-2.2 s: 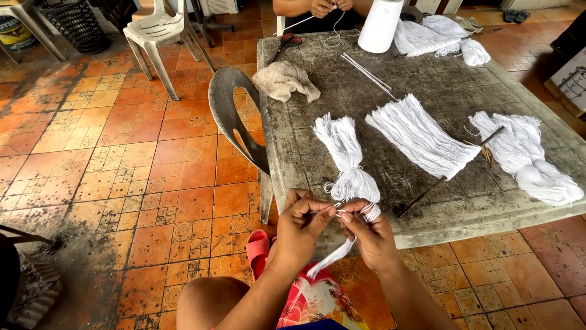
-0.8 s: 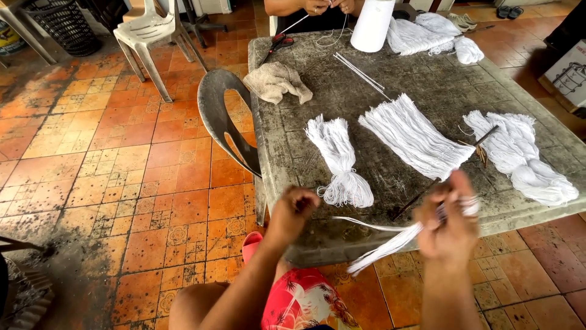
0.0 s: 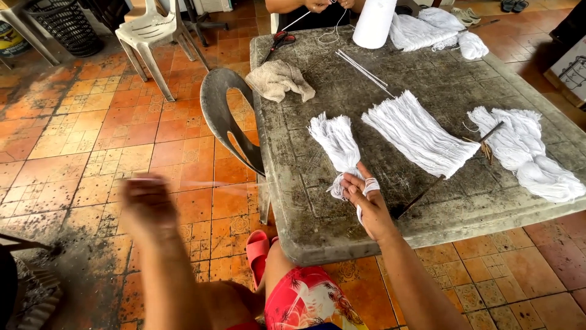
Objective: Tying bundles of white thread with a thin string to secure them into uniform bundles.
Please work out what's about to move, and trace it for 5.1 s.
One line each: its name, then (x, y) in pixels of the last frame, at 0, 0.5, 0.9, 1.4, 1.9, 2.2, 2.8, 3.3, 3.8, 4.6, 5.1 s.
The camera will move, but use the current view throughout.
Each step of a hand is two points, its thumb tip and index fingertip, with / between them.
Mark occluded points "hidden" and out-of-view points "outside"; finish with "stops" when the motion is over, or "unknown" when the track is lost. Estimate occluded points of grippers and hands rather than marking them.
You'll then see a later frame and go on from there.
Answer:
small bunch of white threads: (368, 192) (337, 224) (355, 228) (378, 224) (378, 226) (380, 224) (379, 216) (349, 240) (330, 249) (347, 232) (345, 247)
single white string: (247, 186) (309, 206) (328, 218) (329, 206) (325, 205) (329, 203) (316, 228) (322, 228) (324, 216) (322, 219) (327, 224)
left hand: (140, 182)/(143, 185) (308, 209)/(308, 207) (319, 219)/(313, 229) (273, 198)/(274, 194) (286, 208)/(284, 208) (284, 189)/(281, 189) (291, 202)/(292, 199) (324, 233)/(326, 227) (319, 224)/(321, 223) (321, 225)/(320, 227) (326, 223)/(329, 223)
right hand: (352, 189)/(360, 167) (308, 224)/(309, 200) (359, 196)/(354, 202) (395, 194)/(389, 197) (392, 195)/(386, 198) (385, 196)/(381, 198) (354, 215)/(359, 212) (331, 231)/(328, 226) (325, 226)/(325, 223) (332, 222)/(331, 222) (332, 260)/(333, 249)

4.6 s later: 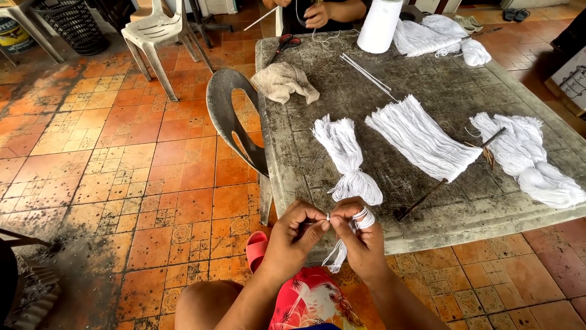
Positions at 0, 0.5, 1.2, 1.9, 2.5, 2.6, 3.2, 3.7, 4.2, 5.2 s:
small bunch of white threads: (353, 231) (351, 245) (371, 201) (371, 204) (359, 207) (341, 208) (375, 221) (374, 221) (376, 219) (358, 221)
single white string: hidden hidden hidden hidden (219, 190) (291, 207) (326, 212) (324, 212) (329, 209) (331, 208)
left hand: (326, 223)/(326, 225) (331, 222)/(335, 222) (323, 191)/(321, 189) (336, 185)/(337, 185) (277, 184)/(283, 184) (319, 197)/(323, 195) (275, 190)/(277, 187) (285, 236)/(285, 230) (299, 186)/(295, 185) (335, 207)/(338, 194)
right hand: (338, 220)/(336, 221) (338, 258)/(339, 247) (357, 189)/(368, 164) (373, 187)/(369, 164) (338, 200)/(338, 182) (320, 207)/(323, 185) (393, 183)/(387, 185) (388, 192)/(384, 191) (388, 189)/(382, 189) (339, 211)/(335, 210)

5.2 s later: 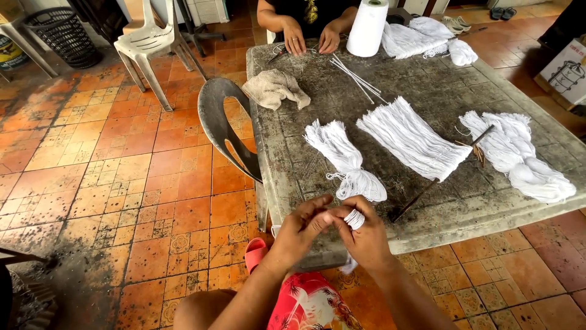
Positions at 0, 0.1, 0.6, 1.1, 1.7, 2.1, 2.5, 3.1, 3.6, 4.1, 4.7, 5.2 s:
small bunch of white threads: (353, 225) (352, 231) (336, 253) (352, 229) (353, 230) (379, 242) (401, 213) (370, 209) (342, 217) (371, 232) stops
single white string: (325, 213) (327, 214) (345, 241) (335, 218) (337, 217) (364, 218) hidden hidden hidden hidden hidden hidden
single white string: hidden hidden hidden hidden hidden hidden hidden (310, 169) (238, 199) (323, 221) stops
left hand: (329, 212)/(331, 198) (333, 219)/(332, 204) (339, 238)/(342, 234) (328, 224)/(329, 222) (333, 221)/(332, 220) (338, 219)/(341, 219) (339, 181)/(334, 184) (265, 169)/(268, 172) (271, 178)/(279, 185) (270, 181)/(272, 176) (278, 211)/(277, 210) (289, 187)/(284, 188)
right hand: (333, 215)/(330, 214) (335, 214)/(331, 212) (331, 230)/(322, 232) (338, 216)/(336, 218) (360, 211)/(351, 212) (389, 239)/(383, 219) (411, 187)/(403, 161) (385, 181)/(368, 168) (330, 205)/(325, 190) (381, 197)/(376, 195) (389, 197)/(384, 192) (384, 198)/(380, 194)

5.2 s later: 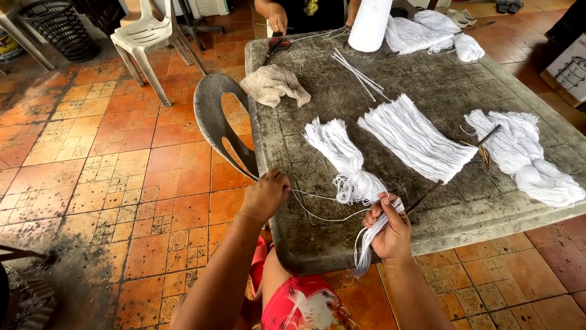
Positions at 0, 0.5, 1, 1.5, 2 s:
small bunch of white threads: (373, 231) (362, 224) (336, 248) (321, 245) (334, 245)
single white string: (325, 219) (308, 232) (311, 230) (307, 224) (309, 232)
left hand: (288, 187)/(282, 187) (275, 203)/(277, 198) (308, 236)/(310, 236) (301, 226)/(302, 223) (307, 236)/(307, 238)
right hand: (386, 199)/(382, 196) (338, 219)/(337, 218) (322, 233)/(319, 227) (313, 231)/(309, 230) (313, 232)/(313, 227)

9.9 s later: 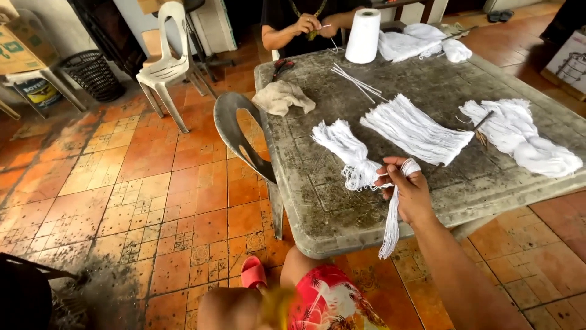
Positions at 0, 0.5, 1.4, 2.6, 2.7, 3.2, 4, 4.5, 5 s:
small bunch of white threads: (395, 204) (387, 201) (376, 167) (380, 206) (377, 208) (375, 208) (379, 210) (379, 186) (368, 204)
single white string: hidden hidden (337, 156) (332, 201) (330, 200) (330, 199) (342, 217) (323, 196) (337, 197)
left hand: (263, 309)/(263, 275) (263, 293)/(261, 284) (328, 154)/(327, 155) (274, 183)/(277, 186) (277, 198)/(282, 201) (298, 232)/(297, 232) (312, 178)/(307, 176) (287, 182)/(287, 186) (335, 200)/(338, 199)
right hand: (389, 167)/(386, 163) (367, 164)/(364, 157) (364, 170)/(358, 158) (397, 175)/(391, 174) (394, 177)/(387, 176) (392, 179)/(386, 178) (393, 183)/(387, 185) (357, 184)/(353, 181) (345, 199)/(341, 193)

